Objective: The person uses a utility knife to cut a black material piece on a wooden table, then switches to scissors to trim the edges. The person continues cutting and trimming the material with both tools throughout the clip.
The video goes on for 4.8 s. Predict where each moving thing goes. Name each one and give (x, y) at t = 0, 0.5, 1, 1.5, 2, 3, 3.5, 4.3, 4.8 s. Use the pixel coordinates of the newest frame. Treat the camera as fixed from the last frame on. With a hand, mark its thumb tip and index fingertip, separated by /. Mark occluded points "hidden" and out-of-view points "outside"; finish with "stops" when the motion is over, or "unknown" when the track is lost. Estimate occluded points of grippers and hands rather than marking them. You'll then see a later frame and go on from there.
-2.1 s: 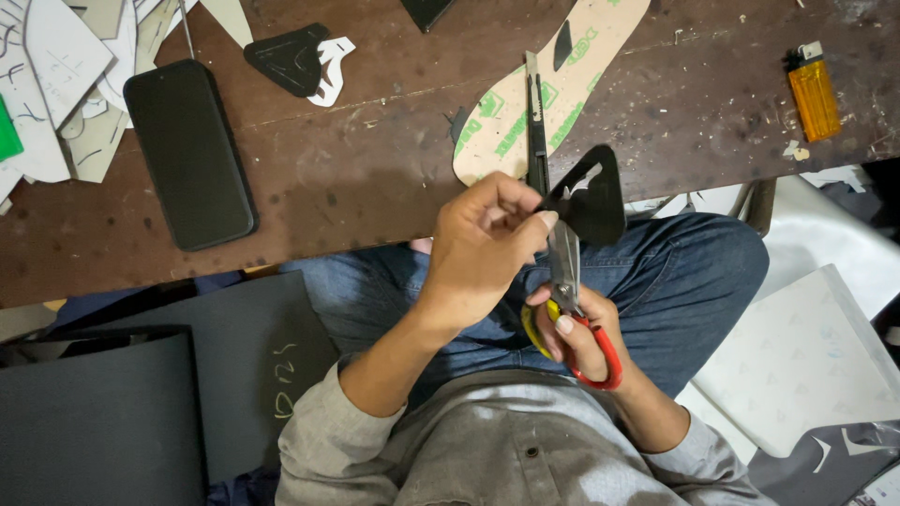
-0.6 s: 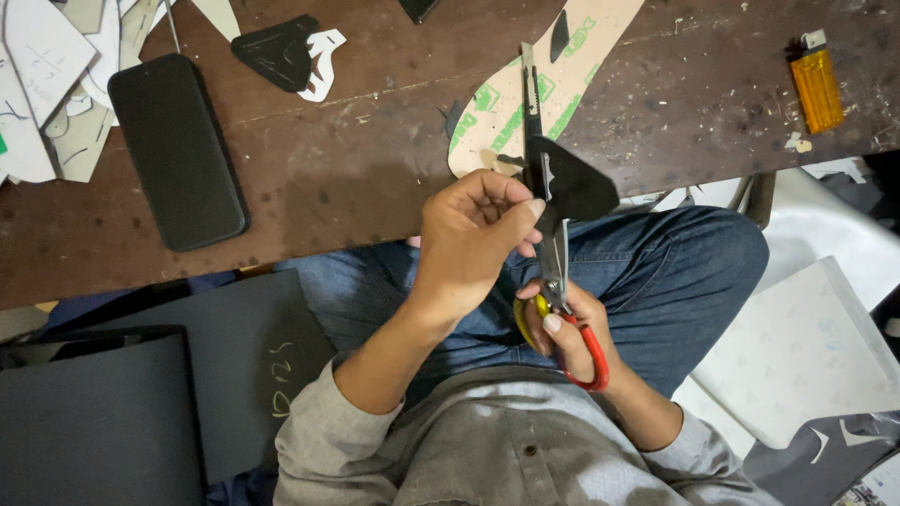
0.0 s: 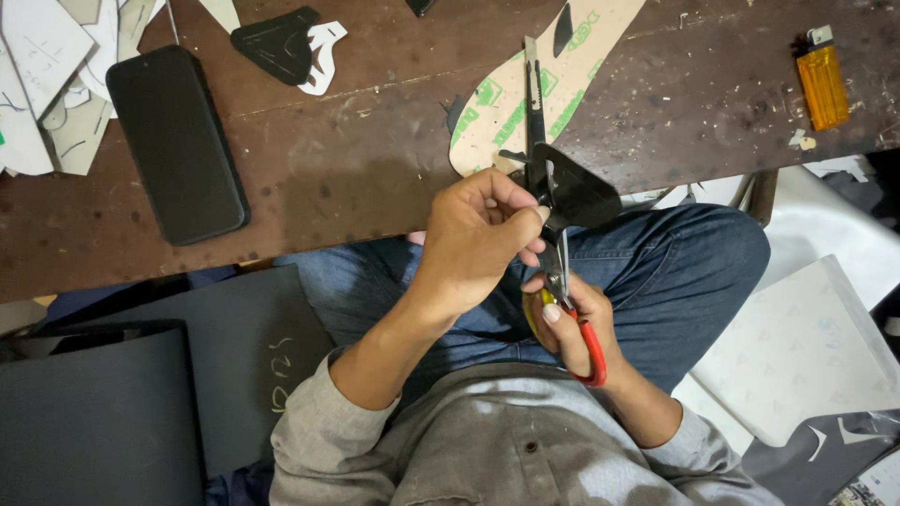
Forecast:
red and yellow handled scissors: (560, 292) (559, 292) (557, 288) (552, 284) (633, 253) (753, 66) (741, 22) stops
black material piece with cutouts: (574, 191) (575, 188) (572, 200) (561, 191) (577, 209) (490, 135) (492, 133) (467, 124) (460, 123)
left hand: (534, 216)/(536, 211) (536, 206)/(531, 190) (532, 194)/(528, 193) (524, 191)/(521, 189) (539, 213)/(531, 209) (471, 156)/(467, 107) (471, 153)/(470, 109) (452, 151)/(434, 109) (441, 149)/(428, 110)
right hand: (545, 306)/(525, 293) (544, 308)/(526, 297) (541, 311)/(524, 295) (536, 304)/(524, 292) (587, 280)/(590, 241) (743, 113)/(787, 47) (741, 73)/(759, 2) (509, 159)/(509, 139) (658, 60)/outside

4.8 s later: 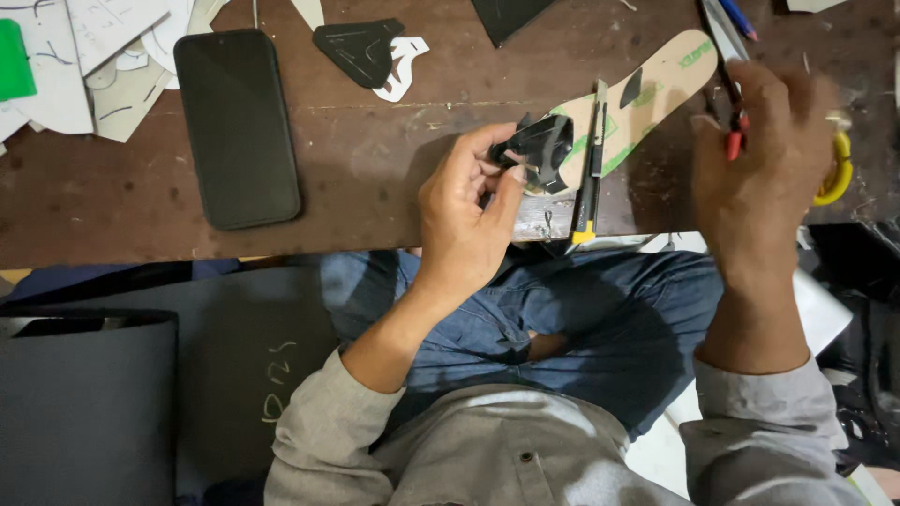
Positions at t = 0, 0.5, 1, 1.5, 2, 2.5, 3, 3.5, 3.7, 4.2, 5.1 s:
black utility knife with yellow end: (592, 166) (585, 166) (644, 146) (705, 168) (640, 221) (632, 205) (621, 204) stops
black material piece with cutouts: (539, 148) (541, 149) (546, 152) (562, 152) (567, 148) (564, 145) stops
tan insole with green print: (622, 112) (622, 112) (622, 112) (637, 97) (625, 76) stops
left hand: (514, 169)/(512, 132) (518, 173)/(530, 129) (519, 180)/(536, 142) (547, 185)/(548, 157) (569, 179)/(559, 174) (563, 177)/(568, 158) (562, 173)/(567, 159) (559, 173)/(567, 159) (558, 171)/(565, 158) (556, 182)/(563, 159) (563, 174)/(563, 156)
right hand: (710, 121)/(738, 63) (617, 148)/(596, 132) (675, 132)/(667, 126) (638, 151)/(658, 147) (597, 190)/(598, 176) (593, 168)/(599, 153) (586, 167)/(588, 157) (586, 165)/(586, 158) (586, 163)/(586, 158) (585, 161)/(585, 159) (589, 170)/(590, 167)

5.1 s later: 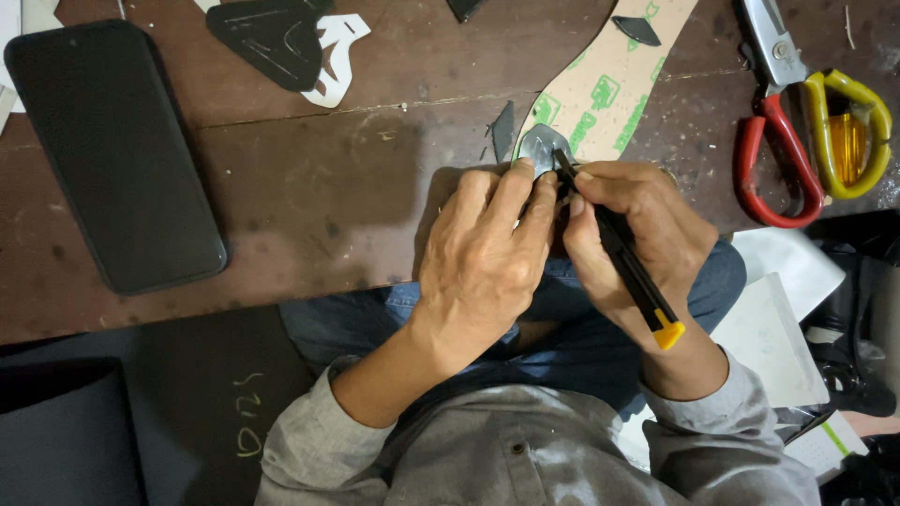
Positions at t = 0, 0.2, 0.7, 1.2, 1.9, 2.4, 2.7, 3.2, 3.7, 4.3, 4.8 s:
black utility knife with yellow end: (617, 249) (620, 249) (630, 249) (644, 243) (671, 228) (679, 222) (683, 220) (686, 220) (692, 220) (672, 243) (630, 233)
right hand: (581, 196)/(582, 189) (582, 199)/(584, 192) (586, 200)/(589, 196) (596, 200)/(597, 196) (607, 200)/(606, 197) (609, 200)/(613, 196) (610, 197)/(616, 196) (611, 201)/(622, 196) (613, 203)/(622, 198) (619, 211)/(612, 204) (590, 181)/(591, 175)

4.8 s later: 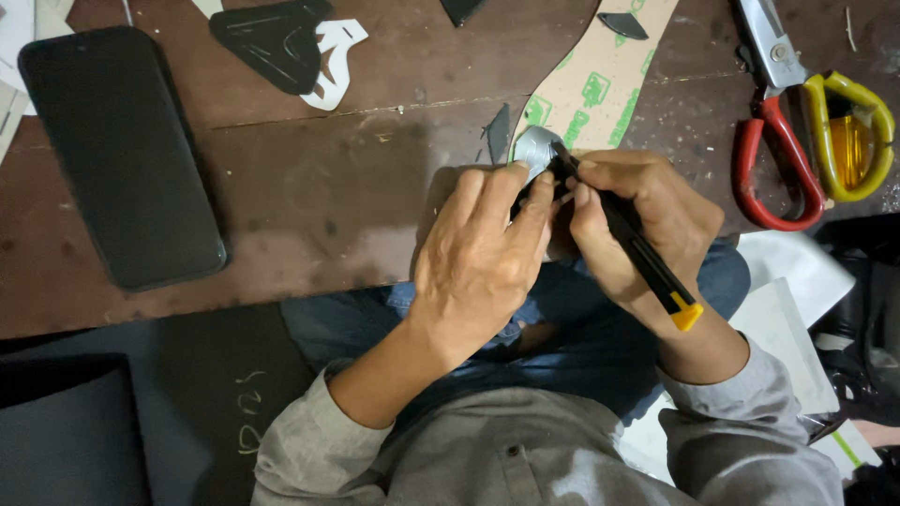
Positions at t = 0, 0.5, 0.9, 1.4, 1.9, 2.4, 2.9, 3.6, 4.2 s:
black utility knife with yellow end: (626, 233) (622, 235) (617, 235) (627, 237) (634, 239) (656, 227) (674, 218) (683, 212) (677, 235)
right hand: (586, 182)/(587, 176) (584, 186)/(583, 179) (578, 183)/(576, 180) (581, 188)/(581, 181) (586, 190)/(582, 187) (594, 196)/(594, 199) (600, 197)/(601, 193) (608, 199)/(609, 194) (620, 196)/(617, 192)

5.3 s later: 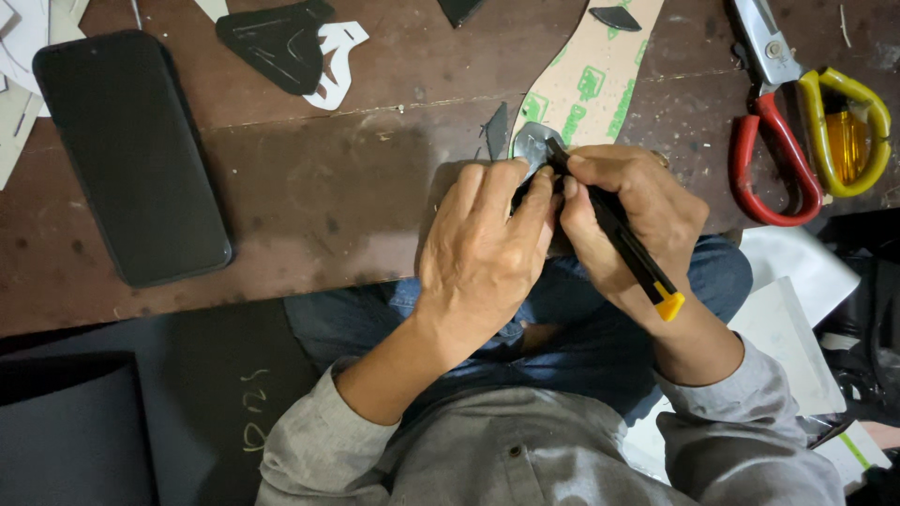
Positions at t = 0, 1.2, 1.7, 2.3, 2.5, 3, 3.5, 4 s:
black utility knife with yellow end: (612, 225) (656, 215) (667, 209) (677, 213) (676, 214) (681, 236) (628, 226) (618, 225)
right hand: (575, 177)/(574, 174) (589, 189)/(590, 186) (592, 190)/(595, 187) (606, 198)/(603, 192) (607, 201)/(607, 191) (617, 205)/(611, 202) (590, 174)/(587, 174) (582, 175)/(580, 175)

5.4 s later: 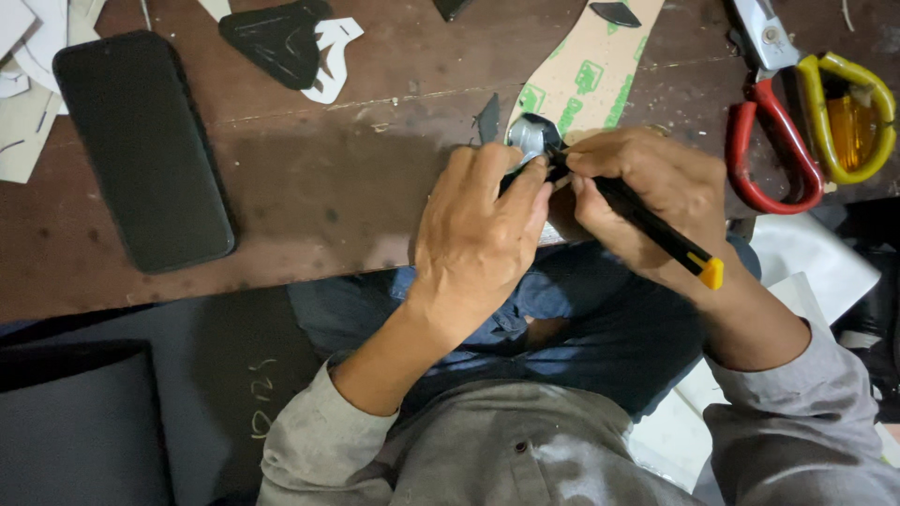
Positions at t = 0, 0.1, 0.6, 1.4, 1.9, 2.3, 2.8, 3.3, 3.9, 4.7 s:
black utility knife with yellow end: (634, 212) (637, 206) (659, 202) (661, 202) (667, 199) (661, 206) (668, 222) (657, 230) (649, 217) (642, 216)
black material piece with cutouts: (534, 143) (534, 142) (538, 146) (537, 147) (537, 148) (541, 148) (552, 153) (549, 153) (535, 148) (529, 149)
left hand: (545, 184)/(543, 161) (544, 182)/(541, 161) (543, 182)/(543, 164) (547, 179)/(540, 164) (548, 183)/(541, 163) (547, 169)/(522, 102) (547, 164)/(543, 107) (541, 161)/(533, 114) (529, 139)/(523, 116) (520, 151)/(511, 121)
right hand: (575, 169)/(579, 172) (575, 173)/(578, 173) (587, 179)/(587, 173) (596, 193)/(593, 180) (597, 184)/(599, 181) (602, 193)/(603, 187) (602, 199)/(601, 205) (597, 200)/(588, 201) (580, 193)/(575, 184) (573, 186)/(570, 181)

